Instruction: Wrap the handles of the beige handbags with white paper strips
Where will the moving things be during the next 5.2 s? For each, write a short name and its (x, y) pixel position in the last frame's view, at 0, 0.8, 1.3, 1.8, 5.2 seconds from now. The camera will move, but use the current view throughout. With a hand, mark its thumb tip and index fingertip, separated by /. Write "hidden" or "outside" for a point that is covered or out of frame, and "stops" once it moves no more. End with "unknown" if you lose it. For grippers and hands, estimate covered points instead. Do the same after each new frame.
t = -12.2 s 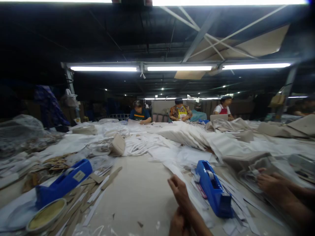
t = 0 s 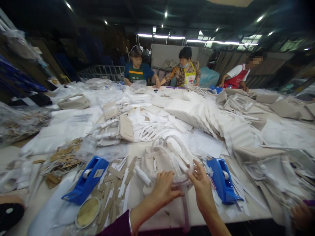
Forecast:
beige handbag: (165, 168) (158, 172) (162, 176) (170, 173) (167, 155)
left hand: (183, 195)/(176, 177) (139, 173)/(137, 176) (150, 174)/(150, 173) (158, 178)/(161, 177) (156, 131)/(155, 133)

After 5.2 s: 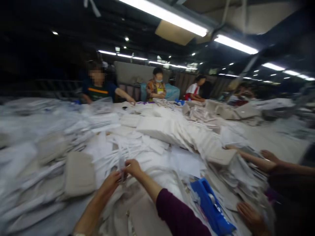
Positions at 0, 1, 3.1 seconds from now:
beige handbag: (145, 210) (137, 232) outside
left hand: (125, 173)/(126, 174) (125, 184)/(123, 185) outside
right hand: (121, 171)/(126, 169) (110, 173)/(110, 175) (175, 208)/(172, 204)

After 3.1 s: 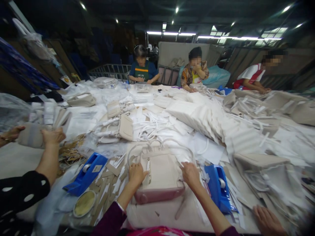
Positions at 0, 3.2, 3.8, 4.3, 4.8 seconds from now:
beige handbag: (160, 176) (156, 191) (157, 195) (158, 193) (158, 190)
white wrapping sheet: hidden (153, 175) (155, 178) (158, 178) (160, 174)
left hand: (146, 171)/(140, 167) (136, 182)/(130, 179) (134, 187)/(128, 178) (141, 183)/(138, 170) (140, 183)/(145, 165)
right hand: (182, 168)/(181, 166) (154, 151)/(152, 150) (150, 166)/(145, 161) (145, 176)/(144, 167) (161, 179)/(156, 173)

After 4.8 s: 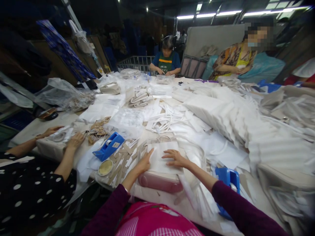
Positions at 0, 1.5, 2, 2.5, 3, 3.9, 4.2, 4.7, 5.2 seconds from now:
beige handbag: (161, 174) (174, 170) (176, 172) (162, 174) (161, 174) (158, 175) (165, 180) (169, 183) (175, 177)
white wrapping sheet: (164, 157) (168, 161) (172, 163) (166, 162) stops
left hand: (147, 163)/(153, 150) (170, 153)/(172, 148) (173, 155)/(173, 145) (171, 157)/(171, 146) (169, 152)/(170, 146) (201, 162)/(204, 165) (175, 135)/(177, 138) (188, 146)/(192, 151) (184, 150)/(181, 151)
right hand: (166, 165)/(162, 159) (188, 144)/(187, 143) (181, 141)/(181, 143) (186, 140)/(186, 143) (188, 150)/(184, 149) (177, 134)/(175, 128) (188, 143)/(178, 144) (184, 156)/(179, 159) (178, 156)/(176, 161)

